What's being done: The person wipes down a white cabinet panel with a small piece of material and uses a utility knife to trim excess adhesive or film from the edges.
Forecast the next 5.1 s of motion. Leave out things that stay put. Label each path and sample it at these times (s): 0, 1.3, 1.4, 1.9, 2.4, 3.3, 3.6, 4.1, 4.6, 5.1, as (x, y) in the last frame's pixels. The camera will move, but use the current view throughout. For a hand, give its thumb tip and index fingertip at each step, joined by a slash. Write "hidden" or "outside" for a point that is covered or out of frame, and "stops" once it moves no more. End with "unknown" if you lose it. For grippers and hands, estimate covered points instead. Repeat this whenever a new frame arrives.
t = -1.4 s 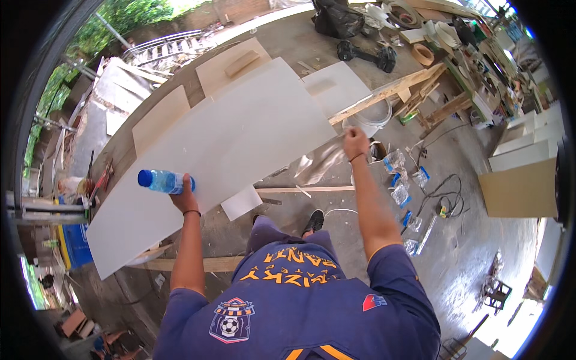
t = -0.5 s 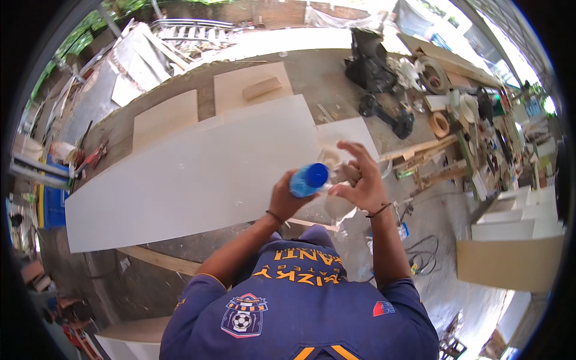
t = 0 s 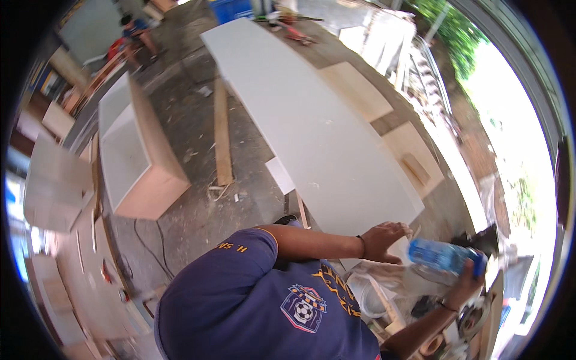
blue plastic water bottle: (445, 258) (443, 238) stops
long white rectangular panel: (311, 135) (311, 135) (311, 135) (311, 135) (295, 115) (285, 127) (282, 138) (268, 159) (189, 116) (158, 122)
left hand: (399, 261)/(409, 231) (331, 230)/(331, 231) (331, 229)/(331, 231) (335, 238)/(337, 242) (279, 141)/(289, 147) (250, 139)/(257, 145) (248, 139)/(257, 146) (237, 172)/(253, 179) (178, 152)/(201, 156) (152, 159)/(168, 148)
right hand: (470, 258)/(475, 252) (452, 233)/(458, 236) (447, 242)/(455, 246) (396, 249)/(403, 245) (380, 250)/(382, 252) (354, 290)/(346, 289) (372, 279)/(367, 275) (361, 298)/(361, 300) (319, 222)/(329, 233) (291, 148)/(304, 160)

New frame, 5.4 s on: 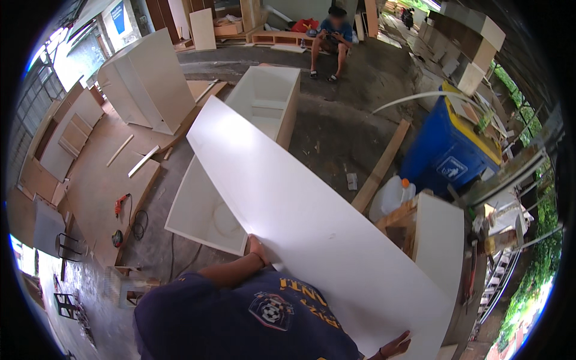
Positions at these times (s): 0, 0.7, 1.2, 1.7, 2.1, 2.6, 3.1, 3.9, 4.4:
long white rectangular panel: (304, 220) (289, 127) (292, 97) (292, 84) (277, 97) (290, 99) stops
long white notched panel: (441, 252) (441, 252) (441, 252) (441, 252) (441, 252) (441, 252) (441, 252) (424, 341) outside
left hand: (253, 231)/(274, 234) (262, 162)/(275, 167) (278, 134)/(281, 144) (285, 115)/(284, 126) (280, 142)/(273, 154) (297, 149)/(298, 159) (334, 202)/(335, 212) (400, 270)/(411, 271) (380, 333)/(386, 335)
right hand: (406, 331)/(400, 337) (410, 198)/(419, 198) (397, 148)/(403, 157) (377, 113)/(379, 125) (358, 120)/(355, 127) (326, 113)/(328, 112) (283, 143)/(281, 142) (237, 261)/(235, 261) (262, 351)/(259, 351)

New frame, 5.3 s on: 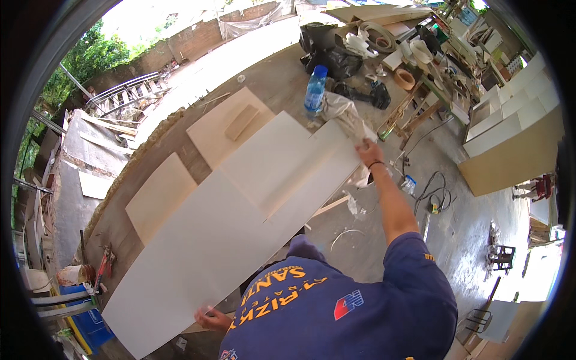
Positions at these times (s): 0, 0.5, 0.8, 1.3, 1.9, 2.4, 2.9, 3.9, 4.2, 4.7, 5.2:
off-white rag: (347, 121) (378, 44) (346, 69) (343, 79) stops
long white notched panel: (220, 234) (235, 220) (229, 227) (225, 238) (204, 261) (235, 228) stops
small edge-trimming tool: hidden hidden hidden hidden hidden (108, 284) (108, 284) (378, 166) (380, 152) stops
left hand: (207, 306)/(200, 309) (207, 307)/(211, 302) (219, 301)/(222, 295) (222, 293)/(226, 288) (179, 302)/(171, 313) (119, 281)/(115, 282) (110, 283)/(110, 284) (217, 223)/(207, 209) stops
right hand: (358, 145)/(364, 138) (386, 51)/(384, 49) (372, 66)/(369, 64) (375, 72)/(377, 70) (342, 140)/(344, 132) (372, 236)/(377, 230) (364, 272)/(367, 269) (386, 160)/(381, 163) (383, 144)/(384, 148) stops

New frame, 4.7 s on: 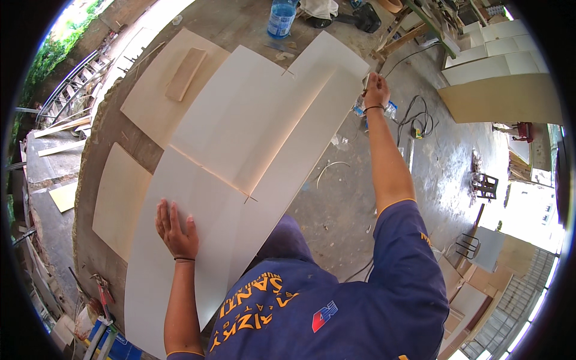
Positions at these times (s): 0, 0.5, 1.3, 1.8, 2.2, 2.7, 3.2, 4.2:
small edge-trimming tool: (367, 81) (369, 83) (362, 96) (333, 139) (285, 208) (271, 240) (290, 195) (246, 259)
left hand: (188, 216)/(173, 202) (188, 217)/(173, 203) (189, 216)/(174, 202) (193, 207)/(178, 193) (197, 199)/(181, 185) (190, 270)/(185, 258) (151, 318)/(137, 310) (151, 312)/(138, 307)
right hand: (371, 73)/(371, 75) (373, 75)/(372, 78) (366, 87)/(367, 91) (339, 130)/(340, 132) (292, 202)/(294, 200) (276, 235)/(276, 233) (293, 188)/(299, 187) (248, 256)/(252, 253)

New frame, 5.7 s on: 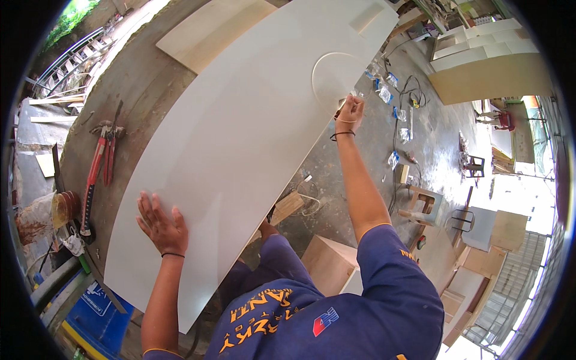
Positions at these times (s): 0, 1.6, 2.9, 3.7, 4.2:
small edge-trimming tool: (342, 104) (262, 211) (239, 247) (211, 291) (211, 292)
right hand: (348, 96)/(348, 98) (267, 205)/(269, 202) (236, 249)/(248, 237) (209, 293)/(215, 282) (209, 294)/(217, 283)

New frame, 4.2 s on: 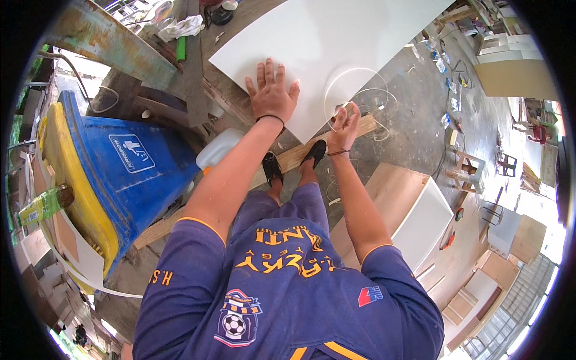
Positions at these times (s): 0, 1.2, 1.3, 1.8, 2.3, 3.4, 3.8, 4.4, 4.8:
small edge-trimming tool: (340, 112) (319, 176) (327, 182) (357, 166) (405, 176) (443, 109) (443, 39) (401, 11) (402, 6)
left hand: (295, 83)/(280, 64) (304, 104)/(297, 82) (319, 124)/(317, 100) (333, 112)/(340, 89) (357, 71)/(366, 54) (407, 53)/(406, 34) (417, 37)/(406, 23) (356, 36)/(335, 30) (330, 7)/outside
right hand: (341, 107)/(349, 102) (319, 181)/(325, 171) (327, 184)/(332, 177) (362, 166)/(364, 161) (413, 176)/(413, 173) (446, 105)/(447, 105) (444, 38)/(446, 34) (409, 7)/(405, 3) (411, 0)/(409, 1)

